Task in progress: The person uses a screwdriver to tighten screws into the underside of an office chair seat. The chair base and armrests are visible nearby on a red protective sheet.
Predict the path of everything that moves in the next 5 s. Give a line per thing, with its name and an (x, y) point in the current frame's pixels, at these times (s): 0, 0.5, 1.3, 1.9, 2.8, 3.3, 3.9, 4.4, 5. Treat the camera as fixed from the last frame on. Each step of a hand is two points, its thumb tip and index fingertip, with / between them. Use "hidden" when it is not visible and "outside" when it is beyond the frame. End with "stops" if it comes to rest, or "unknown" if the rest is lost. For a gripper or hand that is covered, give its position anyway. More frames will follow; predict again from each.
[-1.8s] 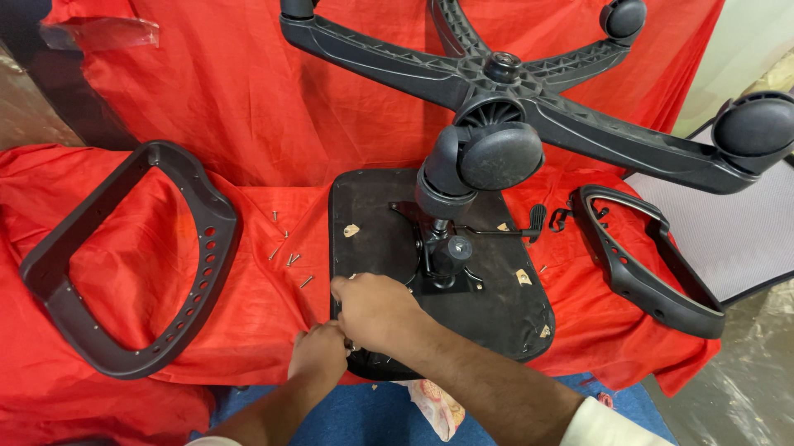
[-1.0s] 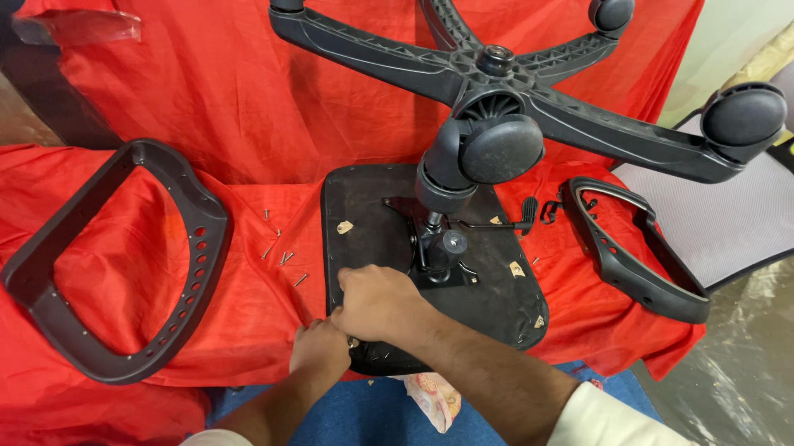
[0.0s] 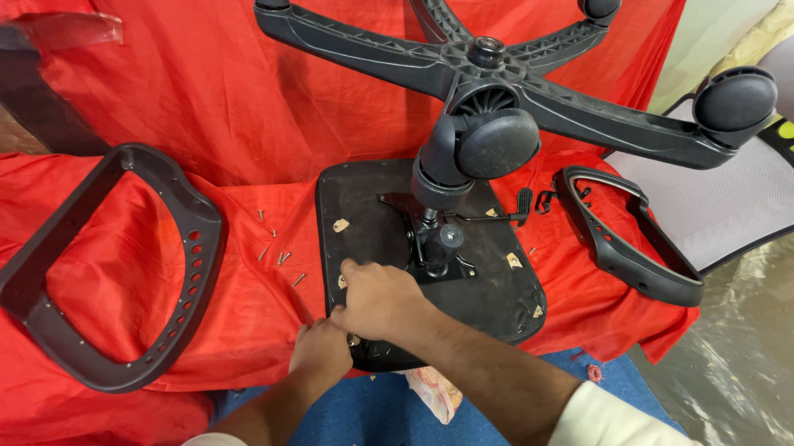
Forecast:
left hand: (339, 340)/(343, 321) (349, 340)/(344, 329) (343, 345)/(350, 341) (346, 331)/(345, 327) (358, 345)/(350, 343) (354, 343)/(355, 338) (349, 335)/(353, 326) stops
right hand: (342, 312)/(355, 283) (340, 319)/(353, 292) (341, 308)/(359, 291) (345, 318)/(357, 292) (366, 317)/(353, 293) (363, 316)/(347, 284) (381, 307)/(371, 281) (381, 302)/(374, 281) (373, 302)/(367, 278)

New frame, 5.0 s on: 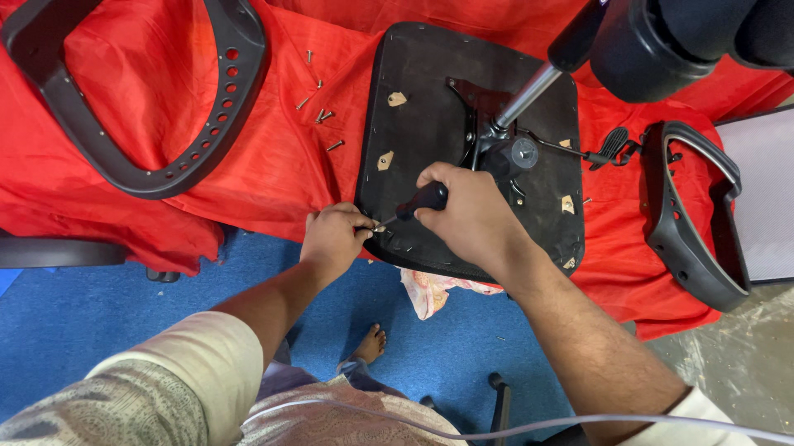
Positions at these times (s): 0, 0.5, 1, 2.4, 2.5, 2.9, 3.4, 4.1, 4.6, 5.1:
black-handled screwdriver: (418, 203) (393, 226) (391, 226) (392, 210) (395, 208) (388, 205) hidden hidden hidden (382, 220)
left hand: (369, 234)/(374, 228) (375, 235)/(370, 233) (371, 235)/(368, 237) (367, 241)/(369, 241) (366, 242)/(369, 242) (365, 242)/(374, 241) (367, 237)/(369, 236) (377, 245)/(371, 236) (375, 247)/(365, 244) (372, 249)/(368, 242)
right hand: (420, 213)/(421, 185) (396, 218)/(418, 200) (396, 213)/(417, 203) (396, 228)/(389, 201) (396, 227)/(392, 199) (381, 226)/(393, 209) (379, 222)/(384, 205) (383, 218)/(395, 201) (390, 217)/(406, 202) (394, 224)/(384, 214)

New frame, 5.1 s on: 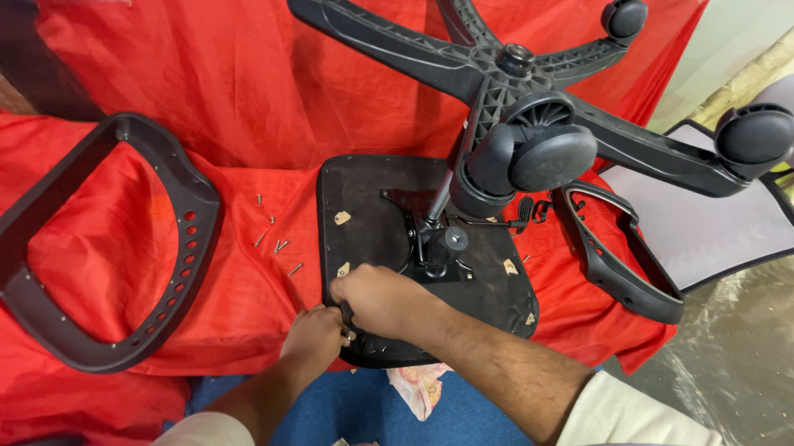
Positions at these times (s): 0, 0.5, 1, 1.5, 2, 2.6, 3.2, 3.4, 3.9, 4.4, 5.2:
black-handled screwdriver: (345, 311) (350, 303) (349, 303) (348, 304) (349, 305) (353, 305) (352, 305) (352, 305) (352, 305) (361, 298) (360, 291)
left hand: (348, 339)/(343, 334) (342, 336)/(345, 334) (356, 337)/(345, 332) (354, 331)/(342, 329) (353, 327)/(342, 325) (354, 328)/(344, 328) (357, 324)/(348, 326) (353, 326)/(346, 326) (350, 331)/(346, 330) (347, 330)/(350, 324) (332, 333)/(350, 319)
right hand: (356, 312)/(346, 306) (356, 313)/(354, 304) (354, 320)/(353, 304) (358, 318)/(359, 307) (351, 321)/(356, 305) (363, 320)/(358, 296) (341, 291)/(365, 294) (348, 310)/(366, 291) (366, 304)/(349, 298) (374, 305)/(357, 284) (373, 296)/(357, 275)

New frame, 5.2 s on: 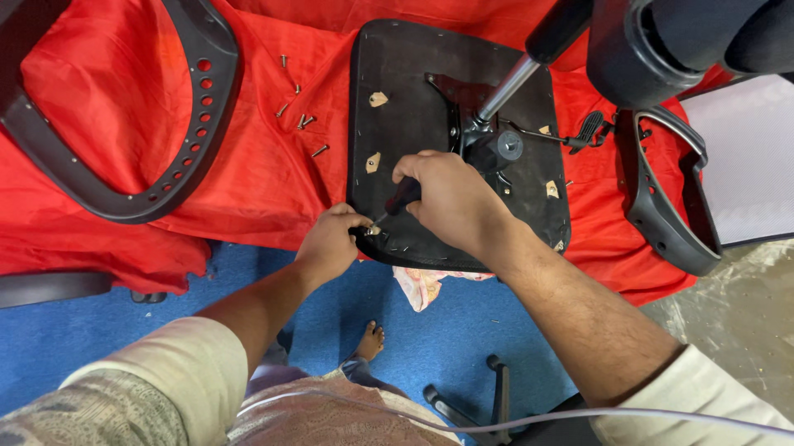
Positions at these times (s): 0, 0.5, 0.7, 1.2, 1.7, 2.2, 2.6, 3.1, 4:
black-handled screwdriver: (399, 199) (405, 196) (405, 201) (399, 207) (388, 227) hidden hidden hidden hidden
left hand: (351, 237)/(372, 226) (354, 237)/(375, 225) (364, 235)/(374, 226) (368, 236)/(368, 236) (368, 240)/(370, 241) (368, 239)/(371, 241) (375, 242)/(368, 239) (377, 239)/(366, 240) (369, 241)/(368, 239)
right hand: (413, 208)/(399, 180) (403, 205)/(411, 183) (404, 214)/(419, 195) (403, 214)/(411, 197) (407, 225)/(411, 215) (397, 231)/(411, 222) (395, 238)/(411, 232) (392, 228)/(412, 221) (390, 228)/(406, 225)

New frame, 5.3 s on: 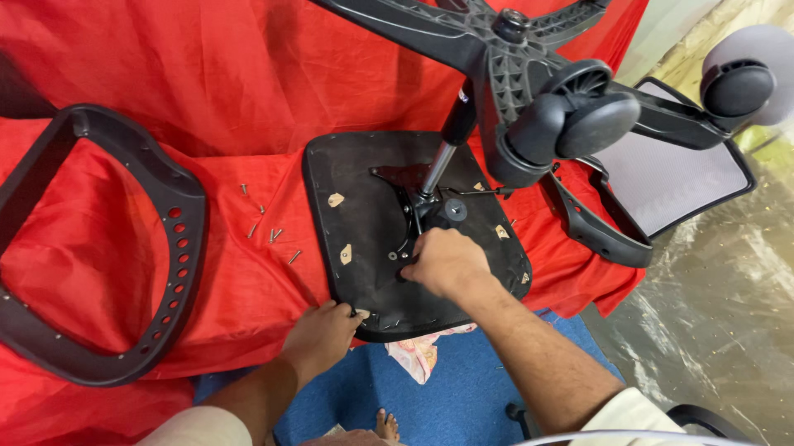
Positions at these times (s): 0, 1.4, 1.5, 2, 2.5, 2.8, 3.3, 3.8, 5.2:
black-handled screwdriver: (412, 261) (394, 226) (394, 225) (397, 226) (399, 217) (402, 215) (384, 209) (385, 207) (376, 203)
small metal screw: (294, 256) (301, 251) (300, 249) (304, 242) (343, 243) (347, 241) stops
left hand: (354, 326)/(358, 321) (302, 262)/(298, 257) (300, 259)/(300, 252) (302, 249)/(301, 249) (346, 249)/(346, 241) (351, 251)/(351, 246) (353, 254)/(355, 254) stops
right hand: (404, 277)/(416, 263) (391, 217)/(406, 210) (391, 217)/(405, 209) (391, 218)/(406, 210) (393, 212)/(407, 202) (394, 210)/(407, 199) (382, 212)/(396, 191) (385, 209)/(398, 187) (374, 207)/(383, 181)

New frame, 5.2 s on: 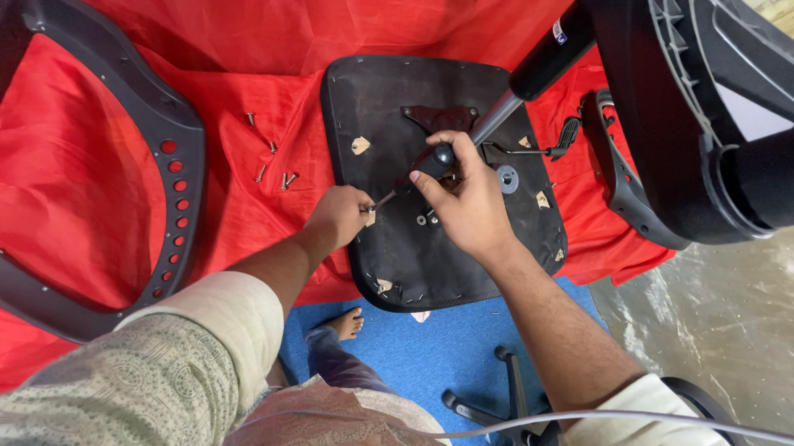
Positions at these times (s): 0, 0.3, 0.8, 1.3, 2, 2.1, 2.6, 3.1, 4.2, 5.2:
black-handled screwdriver: (417, 173) (417, 172) (417, 173) (417, 171) (416, 168) (416, 167) (409, 170) (409, 161) (414, 156) (400, 159)
right hand: (414, 178)/(429, 146) (414, 177)/(429, 145) (414, 178)/(428, 138) (417, 174)/(428, 139) (408, 168)/(424, 143) (408, 169)/(428, 147) (400, 162)/(422, 142) (401, 166)/(415, 143) (404, 145)/(417, 108) (391, 151)/(400, 118)

